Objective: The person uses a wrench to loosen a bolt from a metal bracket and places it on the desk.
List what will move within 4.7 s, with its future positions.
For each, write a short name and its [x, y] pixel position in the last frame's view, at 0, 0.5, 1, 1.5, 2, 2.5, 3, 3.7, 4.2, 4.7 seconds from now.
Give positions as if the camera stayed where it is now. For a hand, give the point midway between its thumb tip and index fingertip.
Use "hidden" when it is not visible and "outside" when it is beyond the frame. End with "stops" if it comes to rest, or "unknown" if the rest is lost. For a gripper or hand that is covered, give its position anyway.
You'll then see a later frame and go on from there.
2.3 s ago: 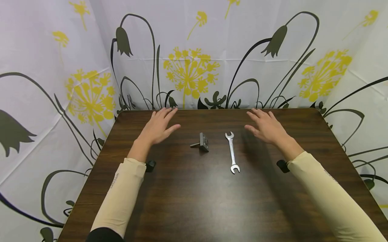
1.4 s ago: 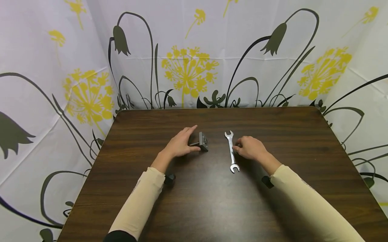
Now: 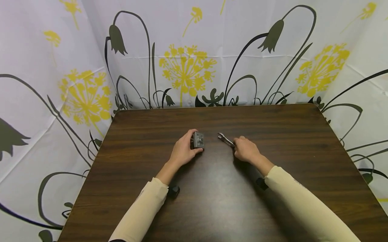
silver open-ended wrench: [234, 146] [231, 146] [211, 159] [202, 165] [208, 160] [218, 148] [221, 135] [211, 122] [221, 121] [216, 151]
right hand: [227, 147] [220, 147] [200, 154] [190, 160] [196, 157] [207, 153] [210, 137] [203, 121] [212, 122] [203, 148]

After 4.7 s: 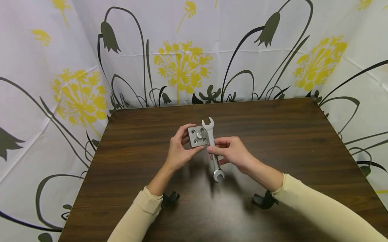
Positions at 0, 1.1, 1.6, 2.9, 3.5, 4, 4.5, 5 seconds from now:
silver open-ended wrench: [213, 149] [193, 164] [197, 162] [217, 135] [211, 119] [202, 113] [196, 113] [213, 115]
right hand: [200, 146] [181, 160] [186, 158] [207, 136] [203, 119] [193, 114] [189, 111] [202, 119]

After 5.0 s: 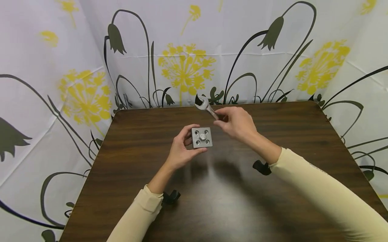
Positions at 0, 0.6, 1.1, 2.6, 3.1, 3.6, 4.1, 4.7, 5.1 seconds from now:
silver open-ended wrench: [216, 116] [201, 158] [193, 162] [216, 155] [221, 139] [219, 123] [208, 115] [212, 109] [224, 122]
right hand: [205, 120] [190, 153] [183, 158] [205, 156] [212, 140] [211, 124] [201, 114] [205, 107] [214, 126]

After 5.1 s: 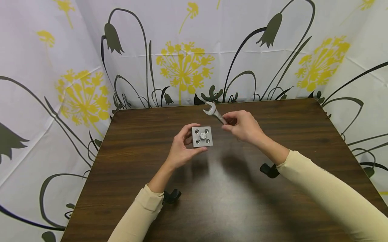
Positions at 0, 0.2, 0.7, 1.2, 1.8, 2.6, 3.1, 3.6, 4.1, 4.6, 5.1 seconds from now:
silver open-ended wrench: [223, 121] [222, 135] [202, 159] [192, 160] [188, 158] [192, 159] [210, 156] [217, 142] [218, 127] [211, 116] [198, 112]
left hand: [196, 138] [195, 136] [192, 134] [194, 134] [195, 134] [193, 133] [191, 132] [191, 132] [191, 134] [192, 137] [196, 139]
right hand: [213, 125] [209, 136] [193, 152] [183, 154] [179, 153] [182, 152] [197, 151] [207, 145] [209, 127] [203, 116] [191, 112]

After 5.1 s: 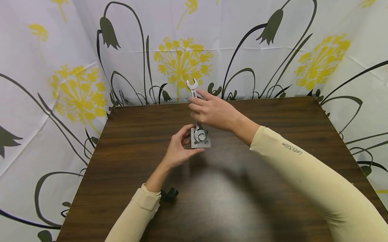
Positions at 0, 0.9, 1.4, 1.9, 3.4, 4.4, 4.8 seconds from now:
silver open-ended wrench: [196, 110] [215, 130] [196, 156] [185, 158] [206, 156] [218, 132] [217, 122]
square metal bracket with bolt: [201, 137] [198, 133] stops
left hand: [194, 138] [191, 134] stops
right hand: [189, 111] [201, 129] [186, 152] [175, 155] [194, 153] [210, 133] [208, 122]

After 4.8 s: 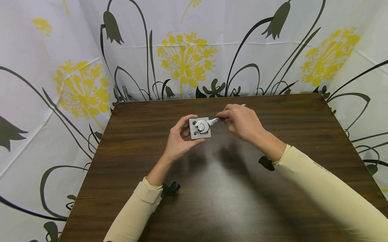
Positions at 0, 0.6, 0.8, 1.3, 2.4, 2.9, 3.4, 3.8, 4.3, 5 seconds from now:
silver open-ended wrench: [220, 118] [212, 110] [209, 107] [201, 104] [213, 138] [196, 155] [189, 153] [183, 150] [191, 154] [215, 143]
right hand: [211, 119] [205, 109] [202, 106] [194, 102] [199, 138] [186, 151] [178, 151] [174, 146] [180, 149] [203, 143]

